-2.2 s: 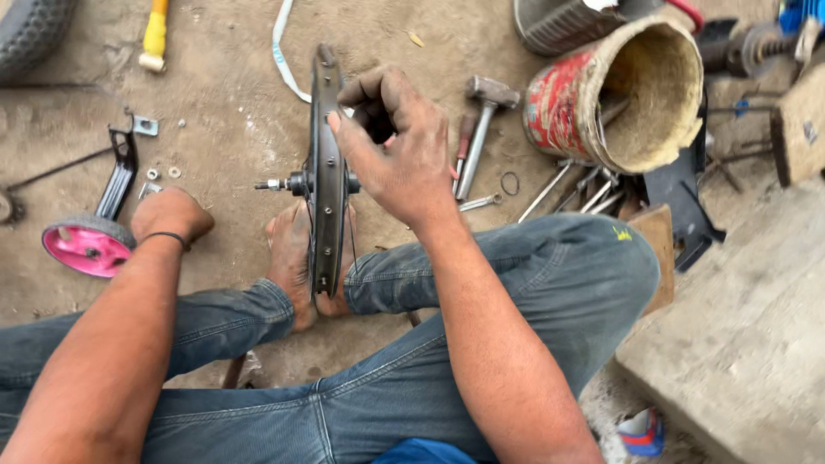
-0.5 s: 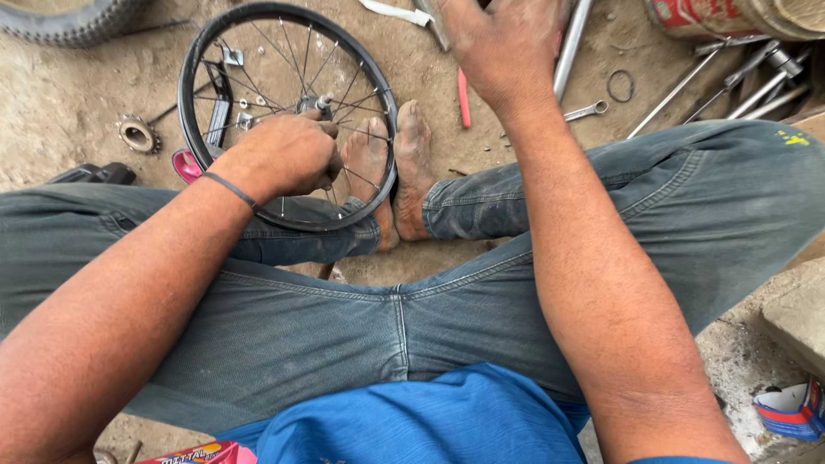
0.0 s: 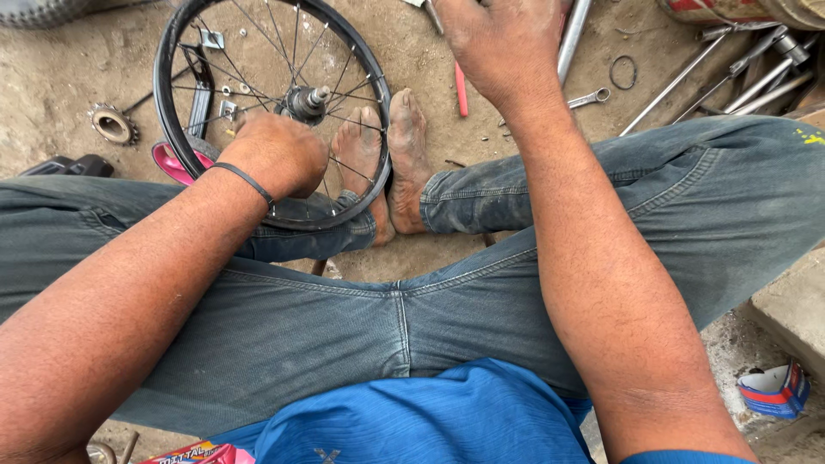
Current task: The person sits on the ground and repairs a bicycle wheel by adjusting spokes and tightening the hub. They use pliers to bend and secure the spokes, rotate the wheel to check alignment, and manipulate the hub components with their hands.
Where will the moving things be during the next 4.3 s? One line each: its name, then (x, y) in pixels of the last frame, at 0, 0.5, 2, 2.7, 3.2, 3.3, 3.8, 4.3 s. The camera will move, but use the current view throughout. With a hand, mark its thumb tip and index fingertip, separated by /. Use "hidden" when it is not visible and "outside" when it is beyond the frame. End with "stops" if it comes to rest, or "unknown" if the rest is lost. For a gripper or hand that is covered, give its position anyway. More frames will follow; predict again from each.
small black spoked bicycle wheel: (273, 110) (276, 101) (322, 70) (323, 71) (330, 75) (335, 80) (372, 64) (378, 105)
left hand: (291, 177)/(293, 165) (334, 173)/(331, 164) (390, 118)/(384, 121) (422, 110)/(419, 111) (418, 134)/(416, 130) (417, 120)/(426, 114) (419, 1)/outside (411, 28)/(422, 22)

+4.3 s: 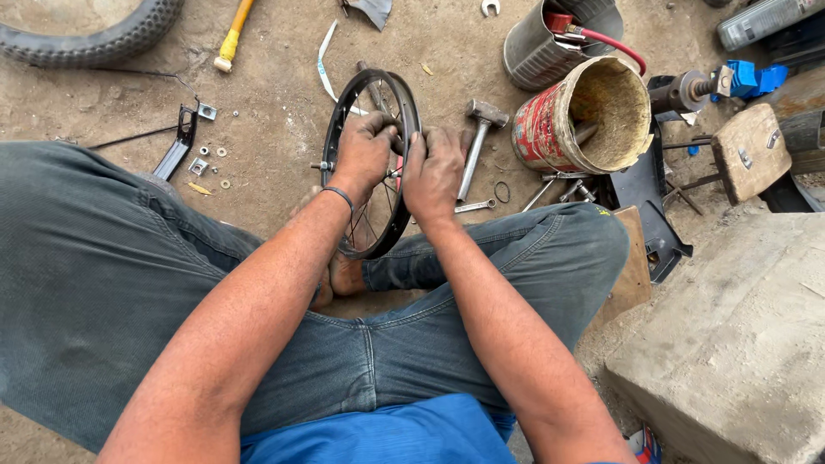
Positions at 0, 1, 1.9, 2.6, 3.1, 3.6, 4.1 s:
small black spoked bicycle wheel: (370, 164) (385, 165) (388, 165) (385, 168) (384, 161) stops
left hand: (399, 122)/(405, 121) (413, 157)/(432, 151) (445, 157)/(452, 159) (448, 153)/(455, 153) (424, 163)/(415, 152) (431, 162)/(418, 150) (421, 169)/(415, 146)
right hand: (415, 135)/(418, 143) (467, 137)/(456, 131) (459, 144)/(459, 139) (455, 147)/(455, 143) (454, 145)/(449, 136) (458, 144)/(456, 140) (448, 139)/(447, 136)

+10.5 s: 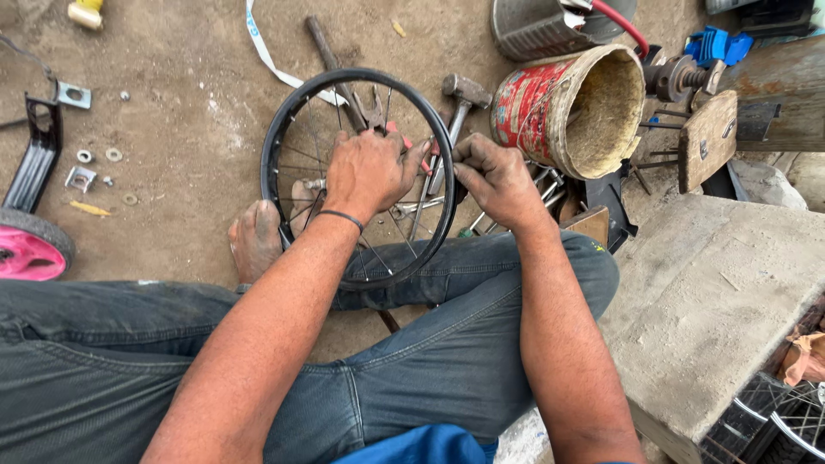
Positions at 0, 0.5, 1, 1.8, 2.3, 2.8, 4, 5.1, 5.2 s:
small black spoked bicycle wheel: (358, 178) (359, 178) (358, 176) (358, 176) (358, 176) (360, 177) (296, 133) (292, 125) (294, 124)
left hand: (426, 145)/(395, 151) (423, 145)/(395, 159) (423, 145)/(399, 151) (423, 145)/(397, 154) (423, 143)/(396, 154) (428, 143)/(399, 152) (343, 97)/(322, 87) (226, 86)/(220, 89) (222, 79)/(217, 84)
right hand: (453, 169)/(456, 160) (453, 168)/(455, 161) (456, 170)/(455, 158) (454, 170)/(454, 159) (452, 169)/(454, 160) (456, 165)/(453, 150) (443, 251)/(442, 249) (399, 210)/(394, 207) (402, 209)/(396, 205)

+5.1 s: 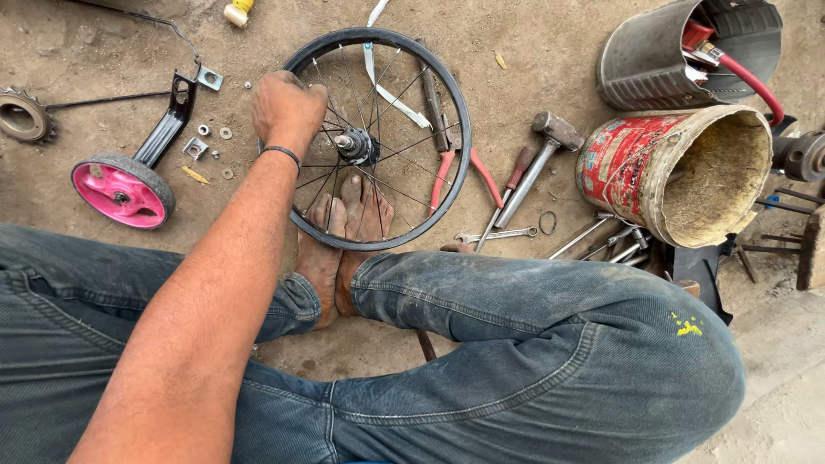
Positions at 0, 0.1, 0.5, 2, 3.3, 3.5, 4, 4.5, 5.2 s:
small black spoked bicycle wheel: (366, 138) (368, 137) (367, 140) (362, 146) (360, 158) (359, 159) (359, 163) (358, 158) (393, 178)
left hand: (314, 92)/(308, 94) (312, 85)/(307, 89) (391, 119)/(390, 116) (376, 135)/(373, 124) (383, 124)/(381, 99) (387, 145)/(388, 126) (410, 185)/(406, 156) (418, 204)/(419, 169) (454, 169)/(445, 157)
right hand: (455, 243)/(450, 238) (458, 242)/(453, 237) (460, 218)/(453, 210) (419, 232)/(416, 232) (426, 181)/(433, 185) (421, 183)/(429, 185) (420, 207)/(432, 200) (463, 208)/(455, 200) outside

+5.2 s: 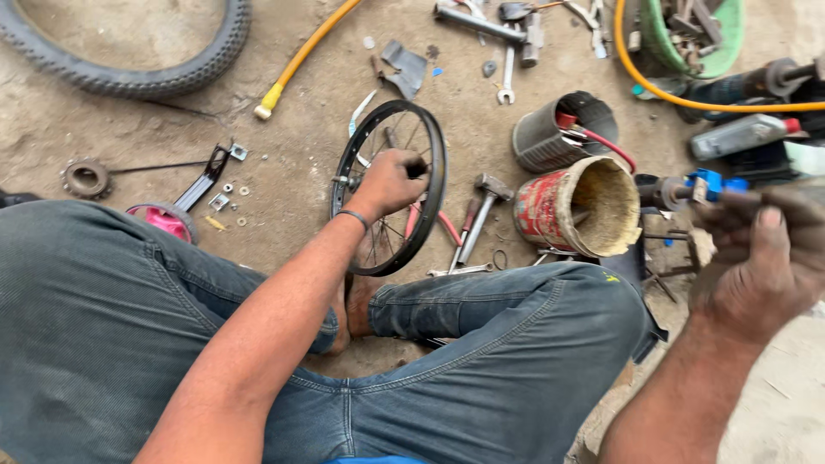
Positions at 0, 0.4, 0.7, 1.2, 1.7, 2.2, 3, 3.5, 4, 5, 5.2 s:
small black spoked bicycle wheel: (388, 188) (380, 220) (390, 221) (411, 220) stops
left hand: (429, 177)/(423, 173) (418, 194)/(413, 189) (426, 205)/(422, 190) (438, 221)/(441, 213) stops
right hand: (763, 216)/(765, 207) (510, 168)/(508, 160) (482, 181)/(478, 172) (459, 210)/(460, 202) (454, 218)/(452, 210) (451, 216)/(452, 208) (446, 219)/(447, 213) (446, 216)/(447, 211) stops

